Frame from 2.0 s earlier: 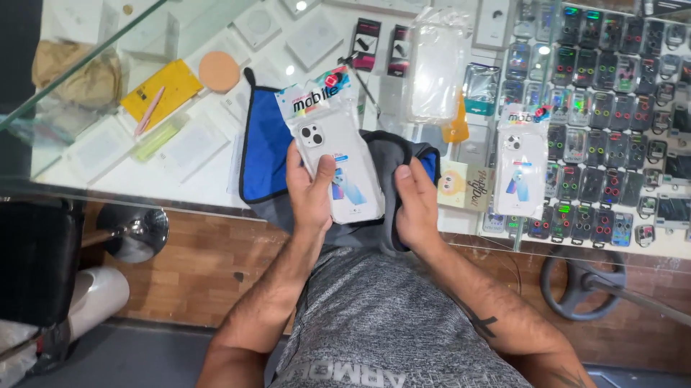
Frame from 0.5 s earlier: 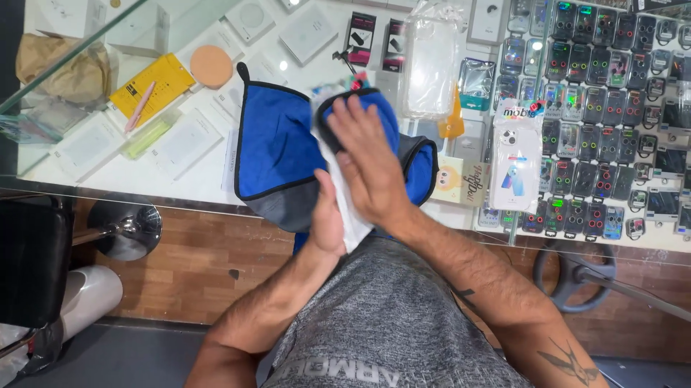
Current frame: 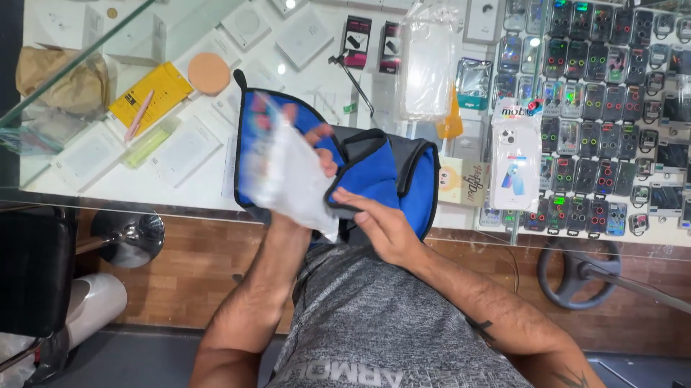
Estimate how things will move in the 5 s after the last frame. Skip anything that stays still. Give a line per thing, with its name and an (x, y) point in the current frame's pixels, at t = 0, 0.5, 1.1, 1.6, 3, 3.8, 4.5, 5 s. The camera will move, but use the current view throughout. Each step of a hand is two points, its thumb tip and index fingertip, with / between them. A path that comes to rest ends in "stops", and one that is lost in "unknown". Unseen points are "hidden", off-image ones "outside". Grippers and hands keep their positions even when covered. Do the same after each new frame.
packaged clear phone case: (287, 170) (354, 136) (450, 77) (429, 63) stops
packaged clear phone case: (516, 156) (516, 156) (516, 156) (516, 156) (292, 168) (334, 150) stops
blue and gray cloth: (345, 172) (337, 179) (341, 177) (341, 177) (340, 176) (336, 173) (322, 167) (325, 172)
left hand: (271, 142)/(295, 110) (314, 134)/(324, 129) (402, 186)/(395, 146) (397, 187)/(391, 158) (253, 179)/(308, 147) (299, 149)/(345, 141) (284, 160)/(343, 149) (290, 163)/(332, 146)
right hand: (358, 211)/(340, 199) (419, 185)/(426, 159) (462, 121)/(464, 114) (479, 101)/(487, 98) (382, 195)/(394, 163) (343, 197)/(330, 180) (308, 181)/(293, 148) (313, 176)/(299, 146)

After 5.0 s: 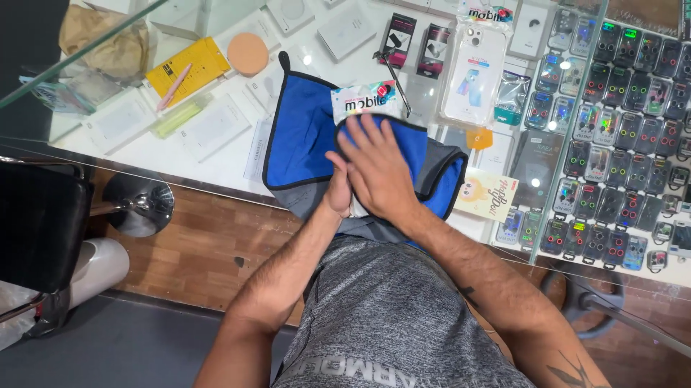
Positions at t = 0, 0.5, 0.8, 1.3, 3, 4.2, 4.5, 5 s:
packaged clear phone case: (365, 142) (371, 134) (398, 134) (371, 173) (398, 125) (446, 154) (522, 114) (475, 65)
blue and gray cloth: (362, 160) (358, 170) (359, 163) (357, 160) (349, 170) stops
left hand: (324, 147)/(366, 136) (359, 133)/(361, 120) (386, 139)/(387, 113) (351, 175)/(400, 165) (380, 138)/(357, 95) (411, 173)/(412, 174) (426, 164)/(436, 156) (474, 106)/(448, 77)
right hand: (349, 162)/(341, 130) (429, 174)/(425, 161) (407, 207)/(401, 179) (390, 155)/(381, 123) (451, 211)/(438, 170) (462, 186)/(469, 167) (531, 143)/(535, 131) (491, 84)/(498, 83)

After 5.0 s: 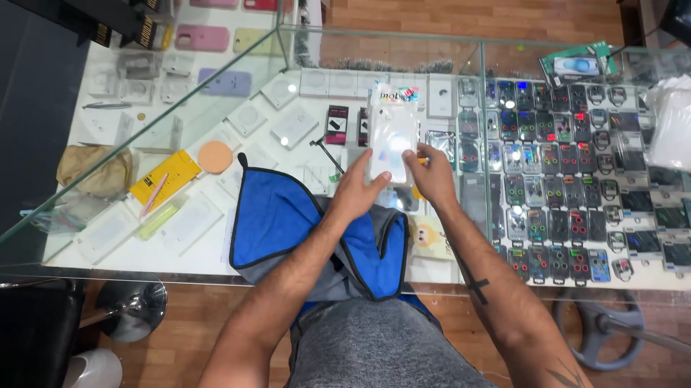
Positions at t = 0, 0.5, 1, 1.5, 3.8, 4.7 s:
packaged clear phone case: (393, 136) (393, 132) (383, 177) hidden hidden hidden
stack of packaged phone cases: (393, 136) (393, 133) (384, 177) (288, 234) (347, 225) (367, 259)
black metal display hook: (328, 156) (328, 156) (328, 156) (328, 156) (553, 251) (510, 268)
left hand: (388, 171)/(369, 151) (386, 165)/(372, 156) (377, 180)/(367, 160) (299, 237)/(281, 217) (353, 227)/(371, 248) (360, 239)/(424, 233)
right hand: (405, 149)/(416, 146) (396, 146)/(411, 142) (390, 206)/(392, 183) (321, 253)/(315, 220) (555, 264)/(544, 257) (535, 267)/(531, 279)

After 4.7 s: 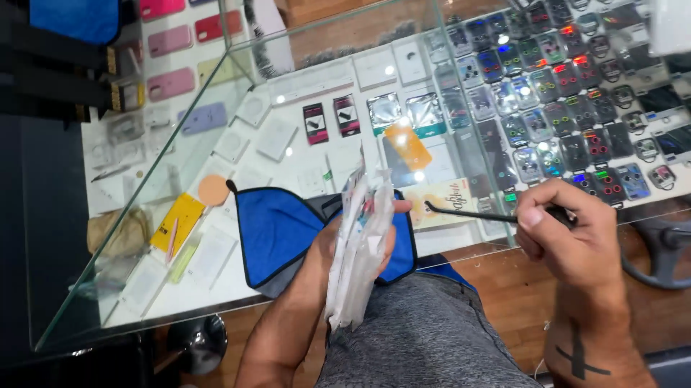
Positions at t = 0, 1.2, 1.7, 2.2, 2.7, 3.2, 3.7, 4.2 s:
stack of packaged phone cases: (360, 246) (369, 253) (383, 256) (395, 251) (415, 247) (425, 254) (569, 342) outside
black metal display hook: (491, 217) (433, 215) (433, 221) (424, 212) (412, 248) (424, 254) outside outside
left hand: (343, 229)/(409, 204) (344, 263)/(389, 232) (367, 281)/(396, 238) (377, 271)/(398, 234) (393, 276)/(375, 177) (419, 262)/(421, 254) (547, 339)/(552, 330) outside
right hand: (522, 207)/(524, 221) (457, 204)/(459, 217) (454, 211)/(447, 216) (460, 200)/(448, 206) (487, 203)/(460, 206) (508, 259)/(474, 244) (621, 385)/(633, 351) outside

